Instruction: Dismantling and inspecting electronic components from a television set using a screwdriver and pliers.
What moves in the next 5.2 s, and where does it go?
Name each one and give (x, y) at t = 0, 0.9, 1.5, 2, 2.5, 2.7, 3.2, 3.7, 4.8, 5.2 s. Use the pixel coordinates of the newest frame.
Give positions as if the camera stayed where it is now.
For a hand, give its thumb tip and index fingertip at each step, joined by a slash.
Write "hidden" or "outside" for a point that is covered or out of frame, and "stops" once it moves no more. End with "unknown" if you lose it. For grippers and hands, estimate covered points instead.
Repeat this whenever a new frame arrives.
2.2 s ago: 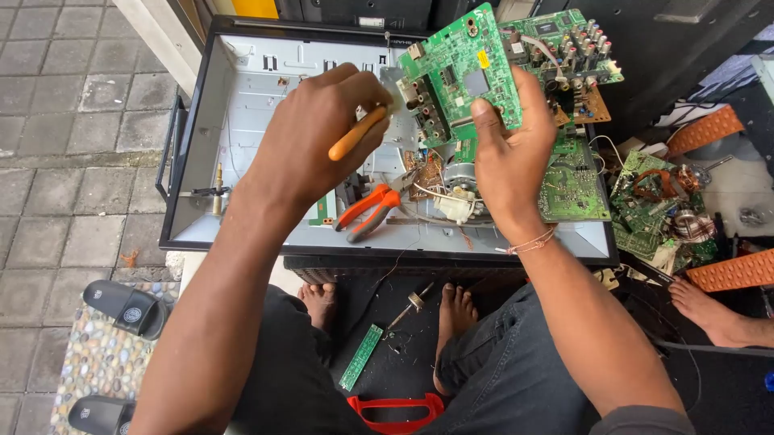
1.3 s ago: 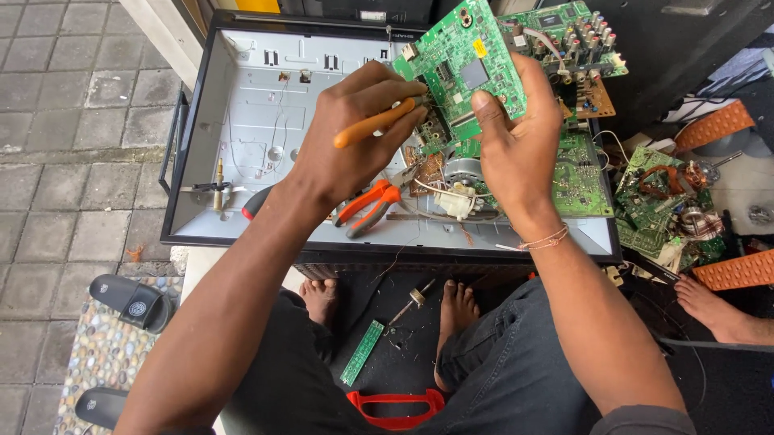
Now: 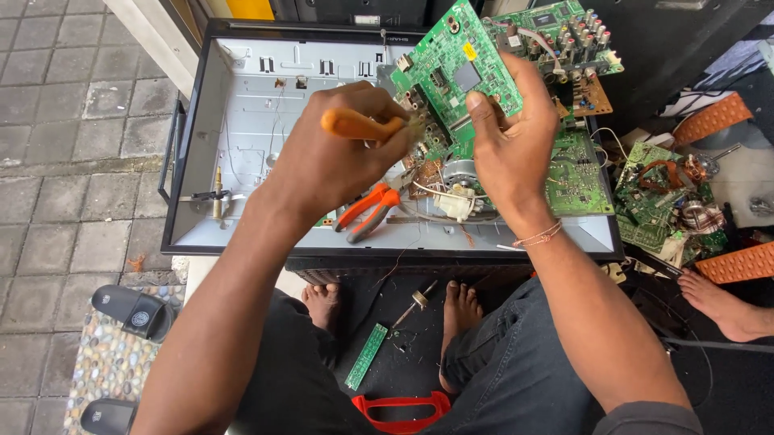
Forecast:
orange-handled brush: (375, 128) (397, 140) (390, 142) (400, 144) (375, 124) (406, 141) (349, 117) (332, 109) (321, 88) (301, 105)
large green main circuit board with yellow sticker: (450, 75) (453, 72) (457, 70) (437, 74) (435, 83) (429, 88) (431, 85) (429, 86) (423, 81) (424, 74)
left hand: (411, 134)/(400, 129) (415, 139)/(411, 127) (429, 145)/(419, 143) (438, 159)/(435, 152) (409, 101)/(399, 100) (429, 136)/(421, 132) (401, 75)/(390, 48) (407, 74)/(367, 42) (396, 83)/(341, 45) (356, 68)/(338, 35)
right hand: (467, 93)/(490, 54) (467, 88)/(488, 47) (470, 85)/(491, 48) (453, 90)/(477, 54) (445, 102)/(463, 65) (444, 104)/(458, 69) (447, 103)/(465, 58) (459, 99)/(466, 60) (450, 121)/(479, 58) (435, 116)/(450, 79)

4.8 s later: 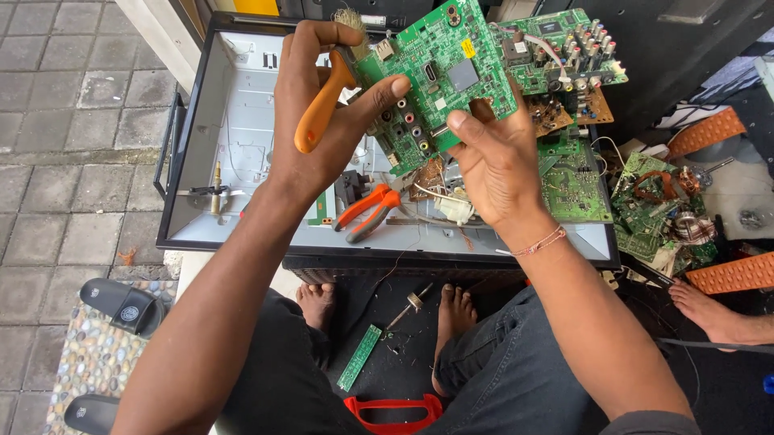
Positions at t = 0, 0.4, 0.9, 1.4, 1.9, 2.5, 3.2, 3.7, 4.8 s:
orange-handled brush: (331, 87) (313, 104) (353, 105) (343, 88) (371, 108) (388, 117) (404, 139) (407, 137) (357, 102)
large green main circuit board with yellow sticker: (433, 85) (434, 77) (430, 78) (434, 87) (432, 93) (428, 97) (434, 99) (430, 100) (424, 99)
left hand: (407, 86)/(354, 45) (370, 68)/(354, 35) (392, 76)/(395, 67) (379, 55)/(383, 48) (396, 97)/(402, 76) (416, 110)/(421, 84) (442, 126)/(453, 104) (436, 134)/(437, 119) (400, 87)/(405, 71)
right hand: (457, 125)/(488, 64) (443, 120)/(459, 84) (435, 121)/(443, 98) (445, 126)/(458, 92) (441, 129)/(465, 84) (436, 133)/(464, 82) (435, 133)/(451, 91) (437, 133)/(456, 84) (430, 132)/(461, 80)

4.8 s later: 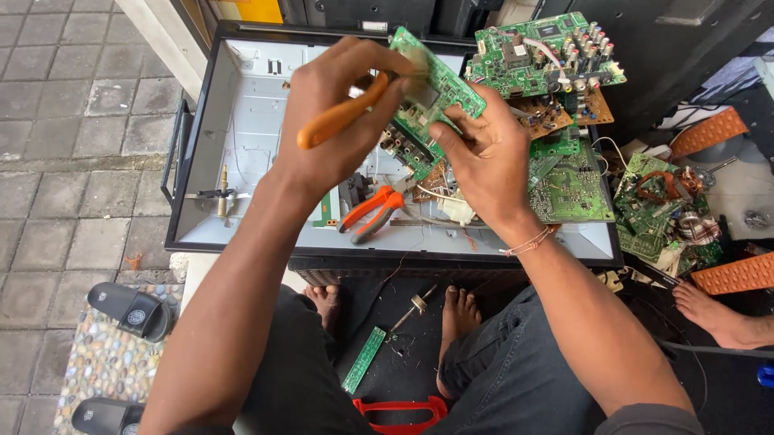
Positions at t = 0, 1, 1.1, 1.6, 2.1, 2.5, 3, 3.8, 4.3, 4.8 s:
orange-handled brush: (360, 105) (331, 105) (358, 115) (379, 141) (411, 141) (425, 165) (410, 164) (378, 130) (403, 162) (349, 120)
large green main circuit board with yellow sticker: (424, 103) (445, 89) (454, 83) (479, 65) (476, 54) (480, 52) (486, 49) (477, 63) (478, 60) (472, 83)
left hand: (402, 91)/(406, 75) (384, 86)/(375, 60) (393, 103)/(390, 83) (405, 146)/(394, 145) (446, 154)/(441, 154) (453, 171)/(439, 172) (435, 171)/(424, 167) (425, 100)/(412, 91) (415, 139)/(440, 122) (402, 83)/(400, 78)
right hand: (431, 134)/(460, 84) (461, 116)/(479, 80) (463, 110)/(484, 71) (502, 89)/(530, 58) (492, 86)/(529, 48) (497, 79)/(530, 50) (507, 80)/(536, 60) (472, 102)/(481, 73) (595, 65)/(478, 43) (467, 115)/(469, 92)

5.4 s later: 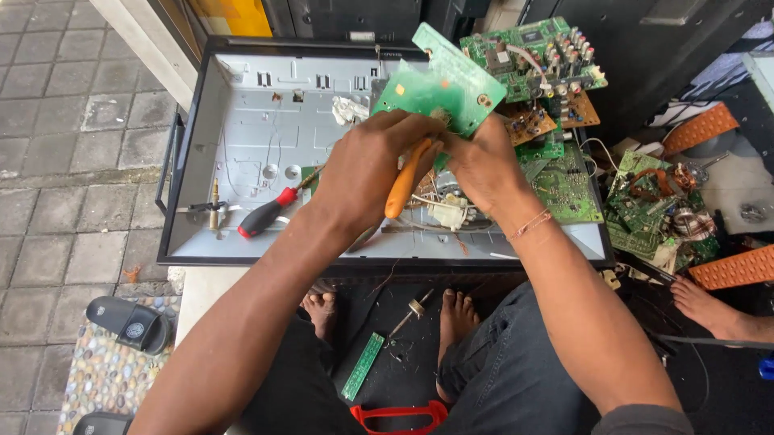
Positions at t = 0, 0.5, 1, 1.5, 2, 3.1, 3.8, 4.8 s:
orange-handled brush: (412, 166) (419, 158) (394, 134) (429, 166) (420, 177) (417, 178) (379, 133) (418, 151)
large green main circuit board with yellow sticker: (435, 97) (421, 106) (428, 112) (414, 110) (420, 102) (448, 85) (469, 76) (430, 76)
left hand: (434, 143)/(439, 127) (444, 136)/(452, 104) (412, 106)/(414, 58) (450, 147)/(462, 115) (442, 151)/(464, 123) (430, 158)/(444, 143) (398, 114)/(405, 90) (445, 145)/(457, 123)
right hand: (429, 136)/(431, 105) (418, 146)/(413, 116) (413, 153)/(419, 108) (416, 149)/(418, 108) (426, 149)/(436, 142) (472, 89)/(464, 94) (483, 87)/(476, 66) (496, 77)/(466, 56)

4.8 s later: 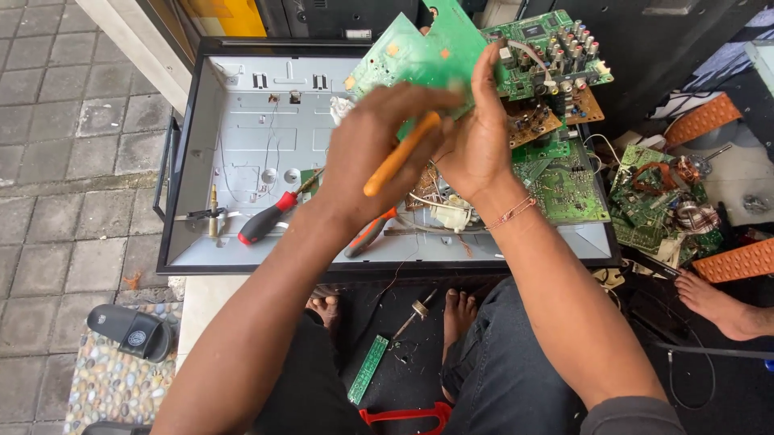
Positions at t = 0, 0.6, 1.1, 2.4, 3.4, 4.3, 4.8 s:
orange-handled brush: (411, 140) (275, 136) (296, 155) (414, 110) (418, 168) (418, 166) (381, 197)
large green main circuit board with yellow sticker: (423, 63) (609, 55) hidden hidden (417, 72) stops
narrow green circuit board with white strip: (299, 184) (299, 184) (299, 184) (299, 184) (309, 129) (372, 149) (411, 113)
left hand: (439, 134)/(451, 110) (279, 143)/(276, 147) (289, 162)/(287, 157) (330, 153)/(296, 134) (322, 147)/(312, 154) (420, 189)/(397, 191) (390, 214)/(364, 223)
right hand: (491, 62)/(461, 41) (600, 33)/(654, 3) unknown

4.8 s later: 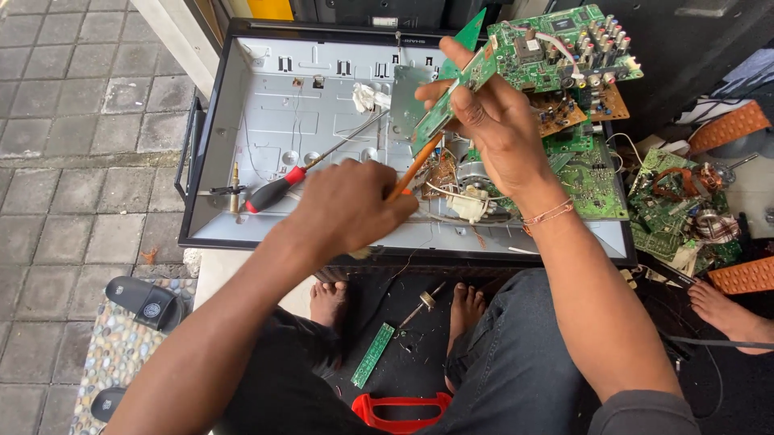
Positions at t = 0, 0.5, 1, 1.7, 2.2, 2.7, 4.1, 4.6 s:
orange-handled brush: (400, 187) (400, 102) (395, 115) (345, 83) (410, 146) (423, 175) (417, 144) (409, 158)
narrow green circuit board with white strip: (455, 94) (463, 100) (423, 131) (436, 131) (462, 112) (470, 110) stops
left hand: (409, 205)/(382, 212) (418, 160)/(415, 154) (420, 128)/(416, 115) (389, 71)/(388, 58) (441, 139)/(443, 126) (453, 172)/(455, 161) (459, 143)/(463, 112) (461, 154)/(464, 140)
right hand: (459, 94)/(447, 44) (502, 58)/(426, 49) (465, 88)/(405, 112) (477, 81)/(393, 106) (511, 76)/(471, 62) (531, 71)/(448, 68) (521, 74)/(453, 67) (513, 75)/(444, 79)

